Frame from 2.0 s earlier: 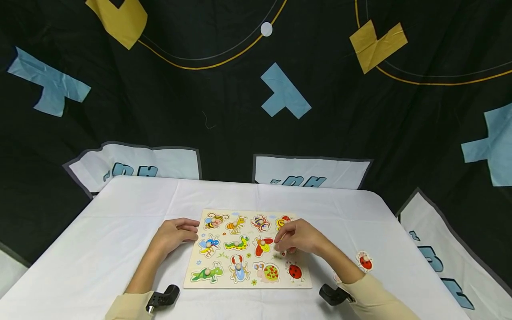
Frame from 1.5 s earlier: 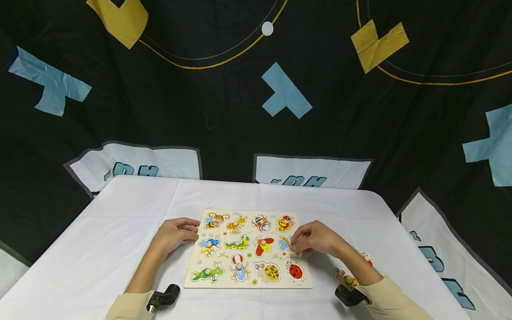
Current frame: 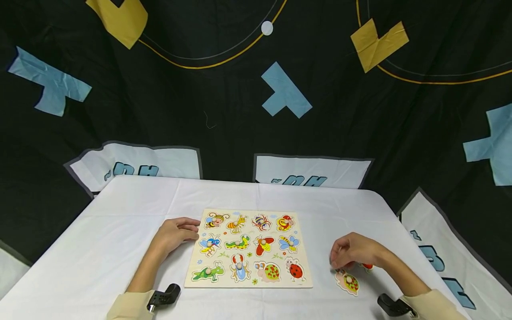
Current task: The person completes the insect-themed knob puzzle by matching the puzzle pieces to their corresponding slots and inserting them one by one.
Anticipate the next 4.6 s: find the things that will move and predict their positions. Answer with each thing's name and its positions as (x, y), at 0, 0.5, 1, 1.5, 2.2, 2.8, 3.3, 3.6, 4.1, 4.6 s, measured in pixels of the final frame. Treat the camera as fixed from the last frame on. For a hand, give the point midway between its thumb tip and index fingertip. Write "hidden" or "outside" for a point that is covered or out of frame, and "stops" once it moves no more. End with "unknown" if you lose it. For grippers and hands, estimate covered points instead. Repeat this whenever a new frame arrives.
snail puzzle piece: (347, 281) (347, 281) (347, 281) (346, 282) (346, 281) (339, 274) (328, 268) (320, 265) (304, 264) (289, 264)
right hand: (325, 262) (331, 268) (340, 277) (341, 279) (340, 278) (333, 271) (322, 265) (314, 262) (298, 261) (284, 262)

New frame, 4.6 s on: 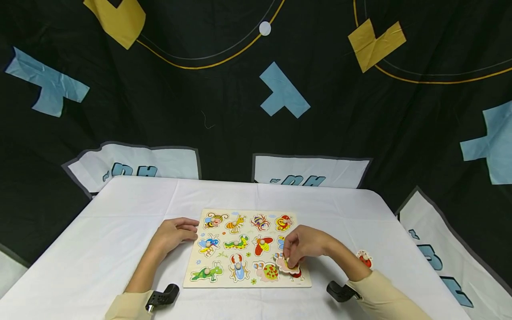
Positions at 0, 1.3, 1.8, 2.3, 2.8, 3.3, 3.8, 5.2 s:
snail puzzle piece: (288, 264) (266, 271) stops
right hand: (282, 261) (261, 269) (262, 270) (262, 270) (261, 269) (262, 269) (265, 267) (299, 254)

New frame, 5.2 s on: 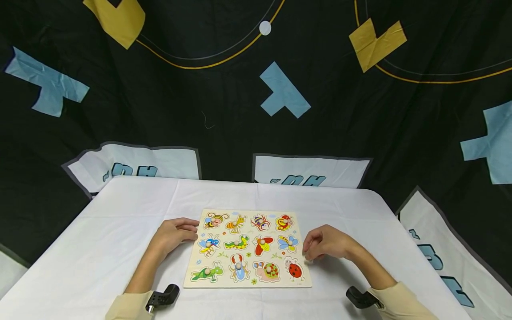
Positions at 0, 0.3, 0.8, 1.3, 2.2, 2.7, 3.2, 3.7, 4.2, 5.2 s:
red ladybug puzzle piece: (365, 261) (365, 261) (365, 261) (365, 261) (365, 261) (366, 261) (365, 261) (361, 259) (356, 256) (340, 253)
right hand: (299, 254) (306, 250) (321, 248) (338, 250) (354, 255) (356, 256) (356, 256) (352, 254) (347, 252) (330, 250)

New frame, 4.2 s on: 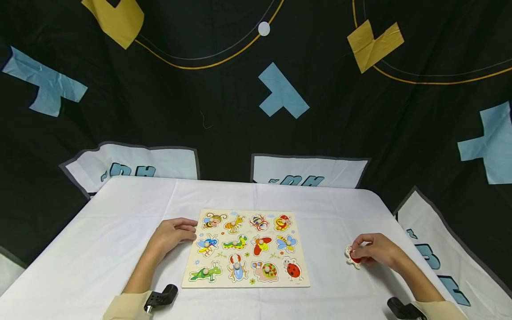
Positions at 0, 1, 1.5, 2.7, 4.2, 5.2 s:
red ladybug puzzle piece: (354, 256) (338, 253) (323, 254) (303, 261) (293, 267) (293, 269)
right hand: (346, 251) (328, 250) (315, 252) (295, 257) (283, 264) (283, 266)

